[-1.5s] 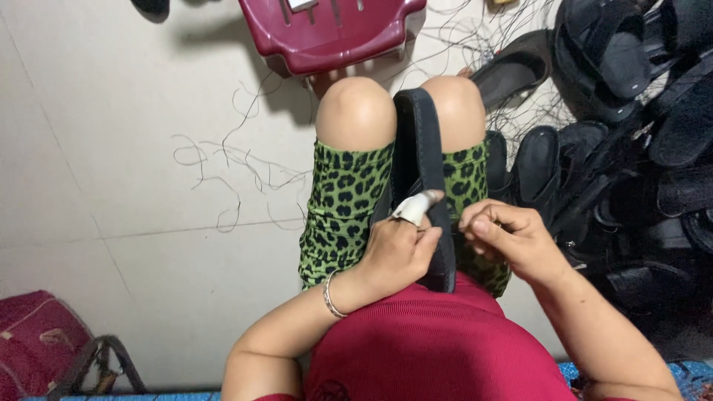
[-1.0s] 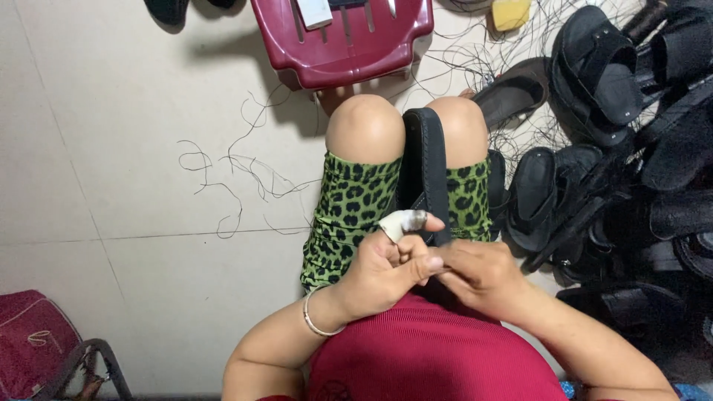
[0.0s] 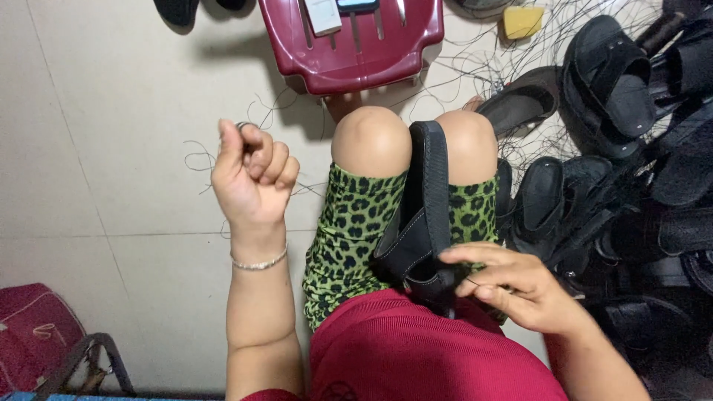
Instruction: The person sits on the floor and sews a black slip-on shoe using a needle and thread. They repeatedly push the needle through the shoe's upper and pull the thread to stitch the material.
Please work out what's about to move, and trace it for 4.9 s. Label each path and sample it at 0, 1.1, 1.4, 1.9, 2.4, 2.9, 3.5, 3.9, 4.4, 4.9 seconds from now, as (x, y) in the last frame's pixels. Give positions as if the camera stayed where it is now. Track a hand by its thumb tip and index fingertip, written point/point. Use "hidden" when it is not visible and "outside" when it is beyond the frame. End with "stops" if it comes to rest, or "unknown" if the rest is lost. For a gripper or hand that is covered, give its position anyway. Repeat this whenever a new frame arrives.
black cross-strap sandal: (423, 217) (425, 207) (432, 205) stops
wooden-handled sewing awl: hidden (458, 252) (458, 250) (439, 251) hidden hidden hidden hidden hidden hidden
black sewing thread: (468, 280) hidden hidden hidden hidden hidden (460, 260) (394, 216) (307, 157) (470, 247)
left hand: (222, 126)/(258, 139) (314, 203)/(311, 197) (428, 243)/(395, 232) (431, 235)/(412, 226) (439, 283)/(448, 272) (424, 245)/(424, 235) (417, 242)/(420, 239) (366, 249)/(354, 259) (258, 108)/(299, 105) (457, 272)/(446, 219)
right hand: (482, 286)/(462, 293) (480, 272)/(453, 246) (497, 271)/(458, 245) (448, 255)/(452, 245) (457, 251)/(459, 247) (524, 267)/(481, 228) (472, 272)/(450, 273) (634, 166)/(626, 170) (478, 262)/(469, 267) (497, 246)/(483, 249)

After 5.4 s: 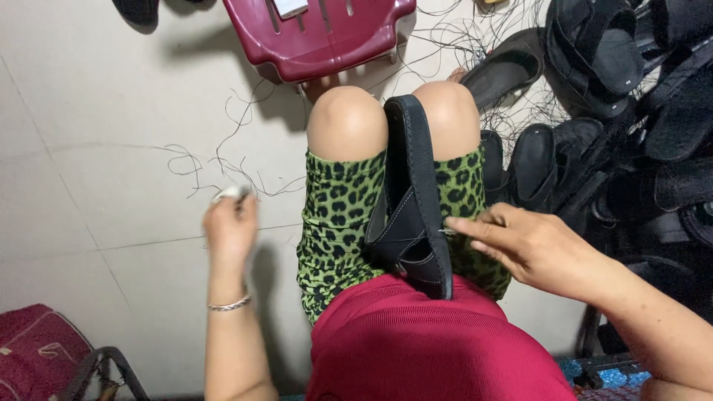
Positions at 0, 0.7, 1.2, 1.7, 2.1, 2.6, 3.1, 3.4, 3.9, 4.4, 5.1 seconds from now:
black cross-strap sandal: (412, 198) (403, 188) (406, 193) (415, 196) (421, 194) (420, 195) (417, 188) (417, 196) (417, 183) (415, 199) (406, 197)
wooden-handled sewing awl: (455, 232) hidden hidden (432, 228) (441, 225) (510, 212) hidden hidden hidden hidden hidden
black sewing thread: hidden hidden hidden (423, 231) (419, 227) (453, 221) (455, 222) (478, 233) (416, 242) (422, 248) (433, 259)
left hand: (252, 201)/(249, 200) (417, 214)/(388, 227) (403, 237)/(402, 255) (411, 236)/(413, 228) (415, 243)/(414, 221) (416, 234)/(415, 219) (443, 226)/(432, 186) (423, 218)/(419, 197) (410, 244)/(410, 201) (350, 269)/(328, 278) (221, 167)/(254, 183)
right hand: (480, 247)/(451, 221) (490, 254)/(449, 227) (446, 234)/(449, 228) (445, 227)/(450, 225) (449, 226)/(441, 207) (517, 230)/(479, 185) (466, 217)/(471, 242) (465, 243)/(464, 264) (425, 244)/(415, 237) (682, 129)/(693, 108) (446, 279)/(433, 272)

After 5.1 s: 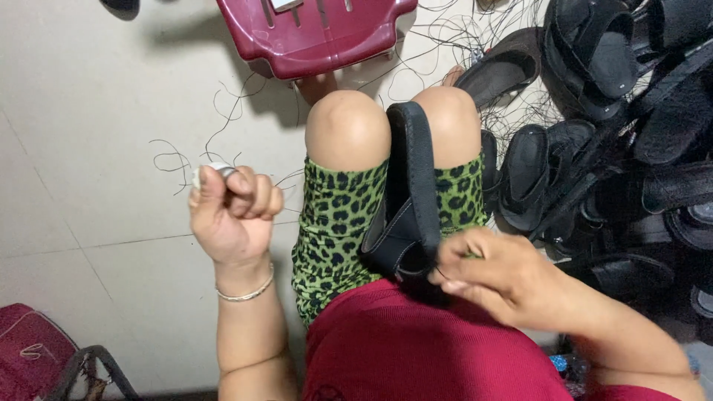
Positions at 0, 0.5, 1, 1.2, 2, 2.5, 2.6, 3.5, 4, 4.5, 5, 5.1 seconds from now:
black cross-strap sandal: (407, 203) (415, 210) (423, 201) (425, 201) (429, 194) (421, 181) (426, 181) (422, 145) (441, 167) (444, 160) (444, 153) (439, 153)
wooden-handled sewing awl: hidden hidden (455, 234) (478, 234) (495, 236) (511, 238) (517, 243) (502, 202) (506, 232) hidden hidden hidden
black sewing thread: (437, 272) (275, 185) hidden hidden hidden hidden hidden hidden (217, 170) (328, 182) (449, 196) (446, 194)
left hand: (212, 171)/(247, 189) (216, 151)/(229, 164) (398, 249)/(400, 259) (397, 257)/(396, 275) (421, 256)/(406, 251) (284, 223)/(255, 206) (255, 185)/(204, 174) (435, 221)/(443, 213) (20, 169)/outside (422, 206)/(412, 209) (427, 233)/(431, 232) (431, 218)/(434, 219)
right hand: (448, 291)/(434, 283) (540, 160)/(544, 136) (479, 252)/(450, 228) (493, 254)/(448, 228) (459, 237)/(456, 226) (426, 257)/(424, 253) (426, 267)/(425, 262) (451, 231)/(447, 229) (471, 258)/(467, 244) (478, 219)/(471, 205) (474, 219)/(470, 206) (472, 219)/(467, 207)

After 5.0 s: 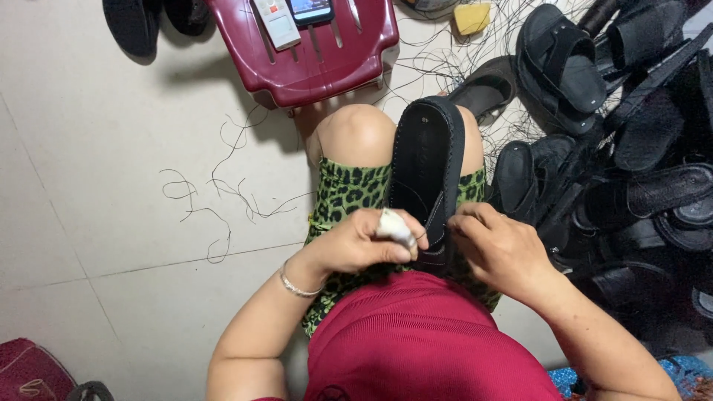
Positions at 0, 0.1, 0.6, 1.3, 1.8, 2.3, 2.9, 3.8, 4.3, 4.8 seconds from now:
black cross-strap sandal: (427, 180) (422, 180) (419, 185) (418, 183) (418, 182) (419, 200) (421, 217) stops
black sewing thread: (429, 217) (427, 216) (420, 211) (450, 213) (471, 215) (452, 215) (364, 235) (503, 223) (513, 207) hidden
left hand: (412, 253)/(416, 252) (414, 238)/(417, 240) (417, 216)/(410, 215) (330, 160)/(320, 138) (442, 222)/(415, 222) (424, 214)/(396, 220) (353, 240)/(337, 240) (346, 269)/(302, 269) (330, 253)/(302, 268) (338, 239)/(307, 205)
right hand: (459, 239)/(454, 227) (457, 239)/(451, 228) (449, 235)/(444, 228) (493, 267)/(482, 230) (486, 220)/(478, 227) (468, 221)/(455, 212) (621, 185)/(622, 192) (562, 181)/(562, 180) (579, 175)/(581, 176) unknown

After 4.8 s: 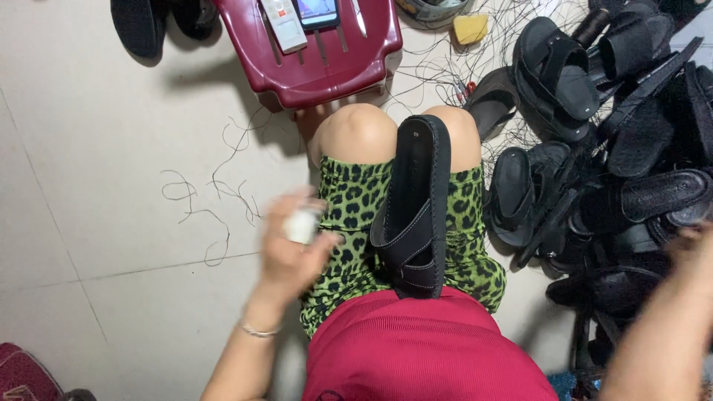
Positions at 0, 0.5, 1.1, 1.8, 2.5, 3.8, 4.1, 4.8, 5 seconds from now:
wooden-handled sewing awl: hidden hidden hidden (468, 243) (463, 244) hidden (457, 236) (473, 247) (446, 238)
black sewing thread: hidden hidden (380, 215) hidden hidden hidden hidden (445, 237) (438, 237)
left hand: (332, 233)/(302, 199) (342, 263)/(360, 250) (335, 141)/(361, 168) (399, 253)/(383, 270) (382, 290)/(395, 290) (404, 231)/(404, 232) (420, 243)/(413, 248) (361, 209)/(363, 186) (376, 234)/(380, 215)

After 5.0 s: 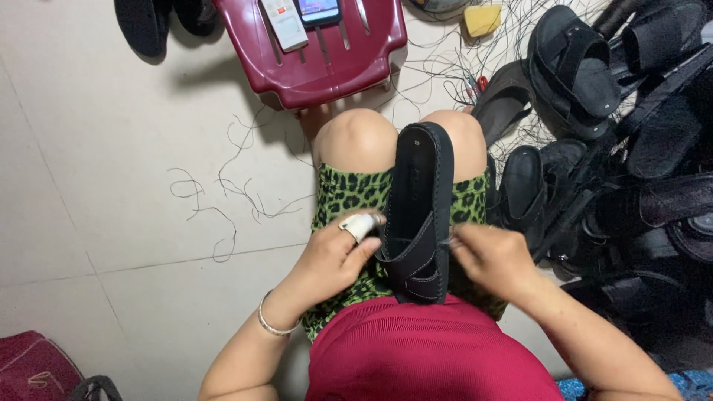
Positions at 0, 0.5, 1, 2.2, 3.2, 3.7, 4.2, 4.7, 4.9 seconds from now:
wooden-handled sewing awl: (450, 242) hidden hidden hidden (535, 249) (468, 242) (506, 253) (461, 245) hidden
black sewing thread: (441, 243) hidden hidden hidden hidden (393, 218) (457, 249) hidden hidden
left hand: (375, 240)/(380, 220) (374, 270)/(395, 271) (261, 71)/(291, 62) (439, 311)/(425, 296) (381, 209)/(386, 198) (261, 148)/(241, 125) (403, 237)/(405, 220) (394, 215)/(384, 218) (314, 175)/(314, 174)
right hand: (468, 237)/(462, 222) (587, 199)/(590, 178) (481, 258)/(462, 273) (452, 253)/(447, 249) (537, 258)/(526, 222) (438, 255)/(448, 224) (481, 260)/(485, 274) (462, 240)/(457, 222) (541, 190)/(541, 190)

